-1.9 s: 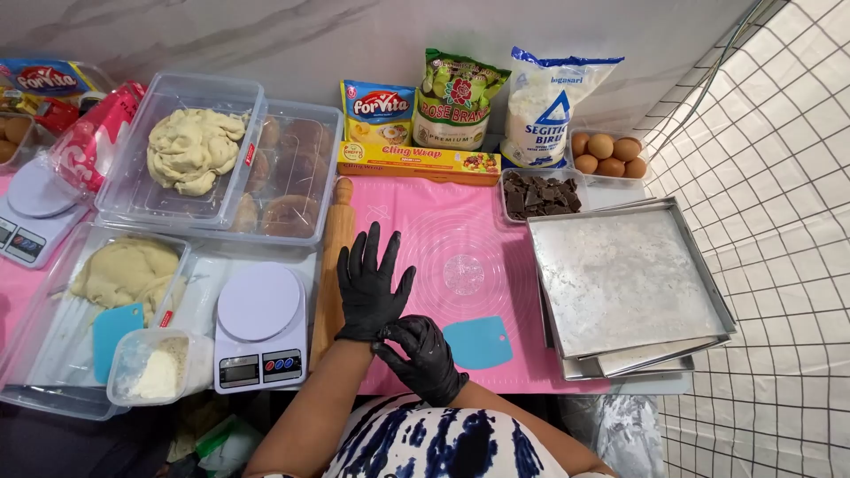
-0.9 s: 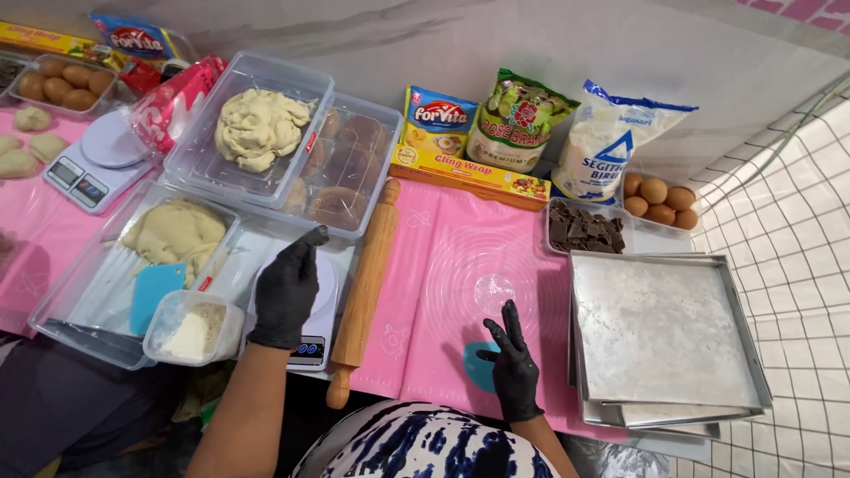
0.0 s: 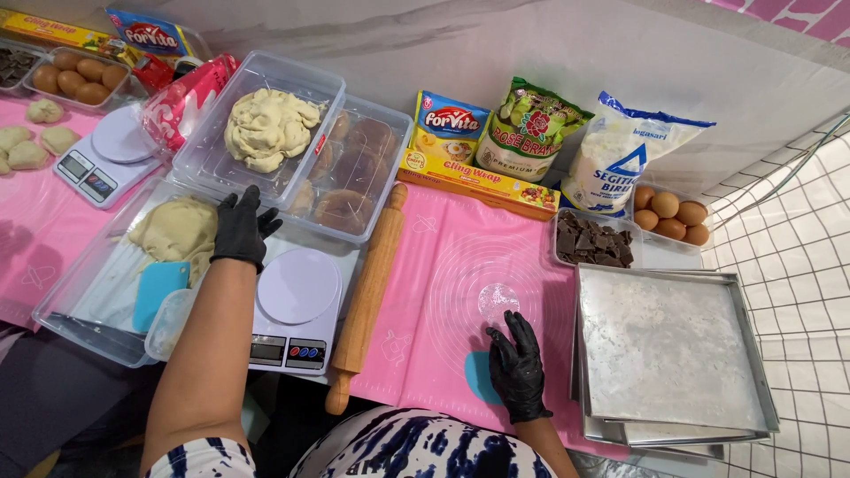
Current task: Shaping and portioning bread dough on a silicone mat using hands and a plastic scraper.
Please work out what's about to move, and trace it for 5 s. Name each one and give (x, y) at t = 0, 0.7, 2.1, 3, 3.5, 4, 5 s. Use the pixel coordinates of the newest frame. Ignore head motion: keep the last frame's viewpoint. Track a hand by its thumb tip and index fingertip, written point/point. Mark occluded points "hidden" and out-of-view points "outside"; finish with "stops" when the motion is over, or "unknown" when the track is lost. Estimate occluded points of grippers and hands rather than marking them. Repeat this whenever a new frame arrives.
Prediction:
clear shallow plastic tray: (260, 130) (264, 127) (453, 344) (471, 341) stops
lump of pale bread dough: (271, 127) (272, 126) (458, 335) (477, 326) (476, 319) (475, 323) (482, 326)
left hand: (253, 185)/(236, 192) (251, 176)/(235, 176) (363, 348)/(360, 335) (388, 350)/(374, 346) (451, 381)/(453, 299) (456, 338)/(447, 296) (467, 359)/(448, 279)
right hand: (496, 343)/(491, 327) (497, 343)/(490, 329) (533, 383)/(539, 370) (456, 371)/(480, 313) (440, 354)/(451, 294) (457, 321)/(471, 293) (501, 324)/(517, 300)

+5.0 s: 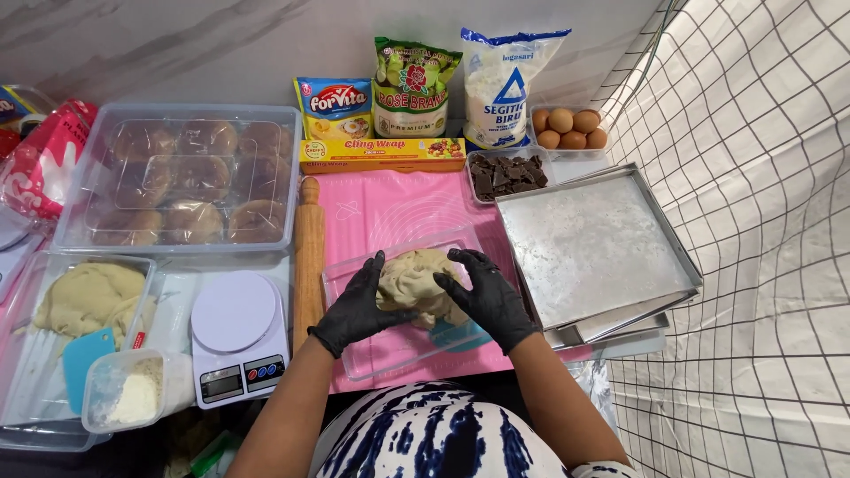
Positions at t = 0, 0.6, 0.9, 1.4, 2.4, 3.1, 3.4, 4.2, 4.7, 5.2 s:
clear shallow plastic tray: (414, 305) (414, 305) (414, 305) (414, 305) (414, 305) (414, 305) (414, 305) (411, 284) stops
lump of pale bread dough: (418, 285) (420, 288) (412, 291) (413, 296) (410, 297) (410, 282) (423, 285) (420, 276) (415, 273) (421, 266)
blue plastic dough scraper: (456, 331) (456, 331) (456, 331) (456, 331) (456, 331) (456, 331) (456, 331) (455, 314) (456, 329) (456, 349)
left hand: (417, 321)/(380, 254) (422, 294)/(390, 262) (408, 298)/(391, 274) (388, 265)/(392, 251) (394, 287)/(389, 252) (420, 302)/(399, 259) (401, 287)/(397, 263) (391, 256)/(386, 250) (389, 244)/(380, 243) (422, 287)/(385, 239)
right hand: (438, 278)/(448, 251) (408, 295)/(422, 253) (419, 292)/(414, 280) (405, 289)/(431, 253) (424, 329)/(416, 321) (413, 305)/(412, 253) (452, 322)/(462, 317) (443, 350)/(465, 307) (448, 364)/(472, 323) (454, 366)/(459, 332)

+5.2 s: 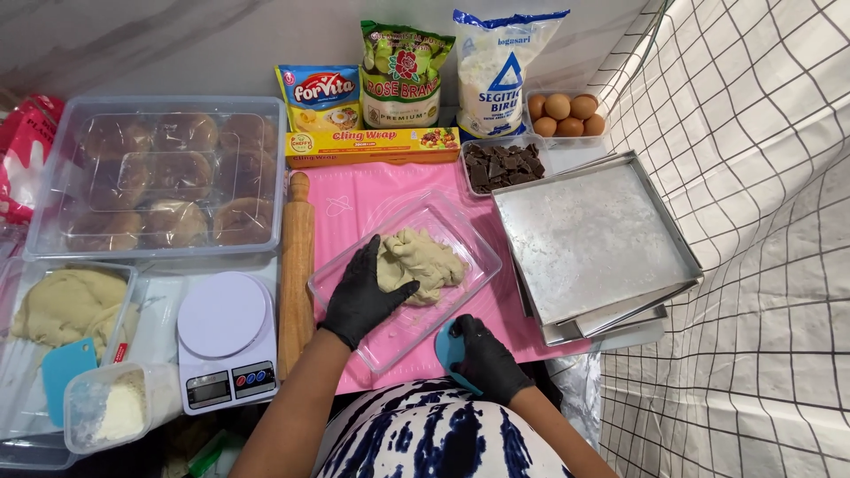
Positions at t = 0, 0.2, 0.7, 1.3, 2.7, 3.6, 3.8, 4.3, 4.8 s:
lump of pale bread dough: (416, 266) (418, 267) (403, 268) (401, 267) (409, 263) (409, 263) (410, 263) (398, 264) (403, 268)
blue plastic dough scraper: (454, 353) (477, 353) (418, 241) (404, 237) (422, 254) (405, 271) (405, 272) (412, 255) (420, 267)
left hand: (417, 288)/(378, 238) (429, 303)/(394, 231) (410, 289)/(402, 261) (409, 291)/(401, 268) (409, 283)/(399, 264) (405, 287)/(395, 263) (405, 287)/(396, 264) (401, 289)/(395, 269) (395, 283)/(391, 264)
right hand: (451, 364)/(456, 330) (484, 356)/(472, 318) (426, 242)/(422, 213) (405, 240)/(402, 206) (426, 271)/(421, 240) (406, 289)/(410, 267) (411, 290)/(413, 265) (407, 256)/(411, 220) (418, 281)/(422, 236)

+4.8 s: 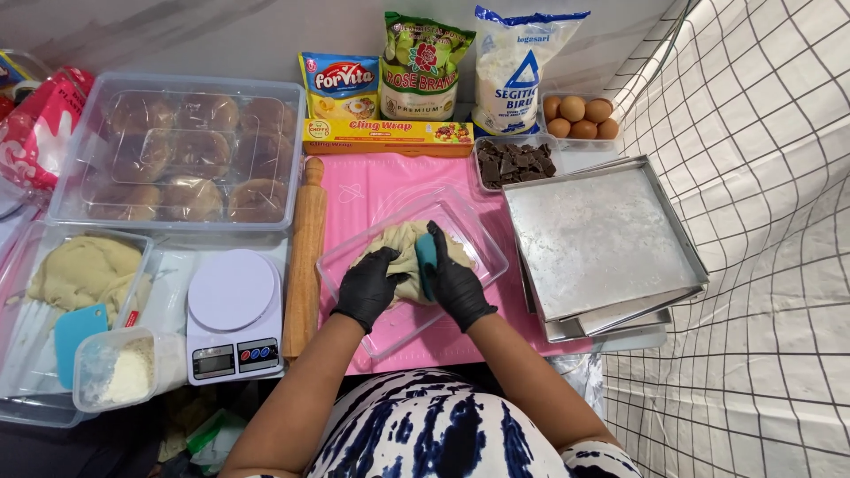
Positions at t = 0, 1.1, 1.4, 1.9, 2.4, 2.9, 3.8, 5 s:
blue plastic dough scraper: (426, 259) (422, 264) (420, 256) (409, 258) (435, 263) (456, 249) (418, 230) (437, 246)
left hand: (401, 274)/(398, 255) (416, 293)/(395, 260) (415, 293)/(397, 266) (406, 290)/(392, 263) (399, 287)/(390, 262) (409, 282)/(403, 249) (418, 272)/(409, 249) (396, 267)/(403, 247)
right hand: (424, 273)/(430, 228) (421, 287)/(426, 257) (418, 273)/(423, 247) (418, 268)/(413, 225) (435, 264)/(446, 225) (459, 237)/(472, 218) (412, 237)/(428, 218) (438, 236)/(460, 224)

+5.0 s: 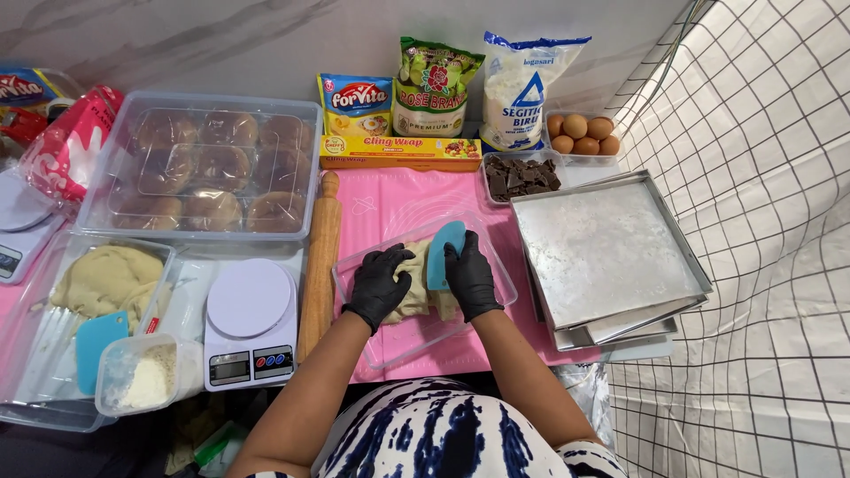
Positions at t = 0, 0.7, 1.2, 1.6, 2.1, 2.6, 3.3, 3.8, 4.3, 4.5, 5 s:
blue plastic dough scraper: (445, 256) (431, 260) (432, 266) (442, 298) (444, 256) (432, 265) (449, 279) (442, 279) (445, 281) (451, 280) (454, 274)
left hand: (405, 277)/(412, 258) (410, 279)/(415, 260) (425, 274)/(412, 257) (420, 269)/(406, 258) (417, 282)/(406, 265) (417, 286)/(405, 272) (412, 275)/(407, 260) (433, 316)/(420, 258) (416, 314)/(408, 276) (414, 309)/(405, 274) (405, 304)/(404, 277)
right hand: (446, 247)/(468, 236) (426, 250)/(442, 235) (423, 264)/(436, 247) (436, 294)/(448, 276) (446, 246)/(463, 232) (428, 242)/(440, 232) (445, 274)/(465, 257) (440, 281)/(457, 257) (440, 286)/(458, 257) (447, 281)/(470, 256) (448, 270)/(473, 252)

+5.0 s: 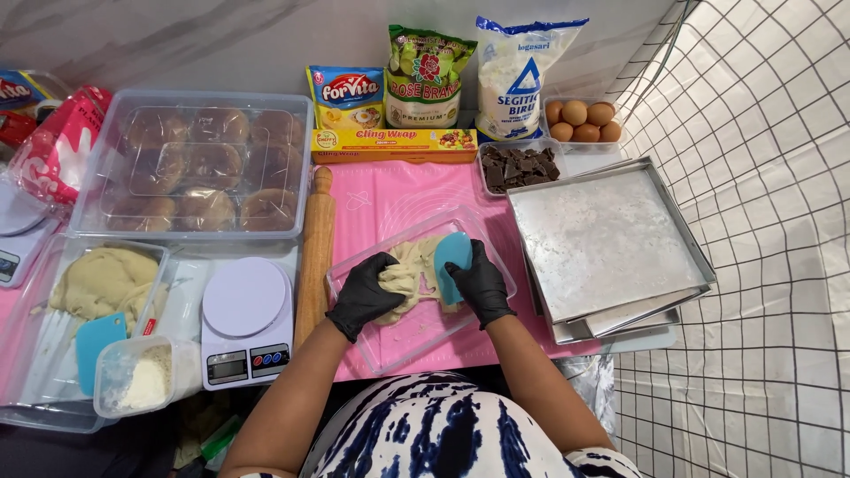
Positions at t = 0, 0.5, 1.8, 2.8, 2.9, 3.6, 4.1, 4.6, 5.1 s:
lump of pale bread dough: (412, 275) (408, 280) (428, 275) (427, 285) stops
blue plastic dough scraper: (452, 267) (457, 268) (428, 232) (428, 266) (428, 274) (451, 256) (431, 257) (417, 265) (418, 273)
left hand: (402, 298)/(400, 271) (400, 286)/(388, 239) (404, 308)/(403, 268) (399, 298)/(400, 254) stops
right hand: (445, 263)/(471, 244) (455, 256)/(462, 246) (449, 228)/(432, 219) (435, 266)/(440, 263) (435, 272)/(443, 270) (466, 258)/(461, 245) (461, 246)/(438, 247) (425, 251)/(418, 259) (419, 270)/(418, 261)

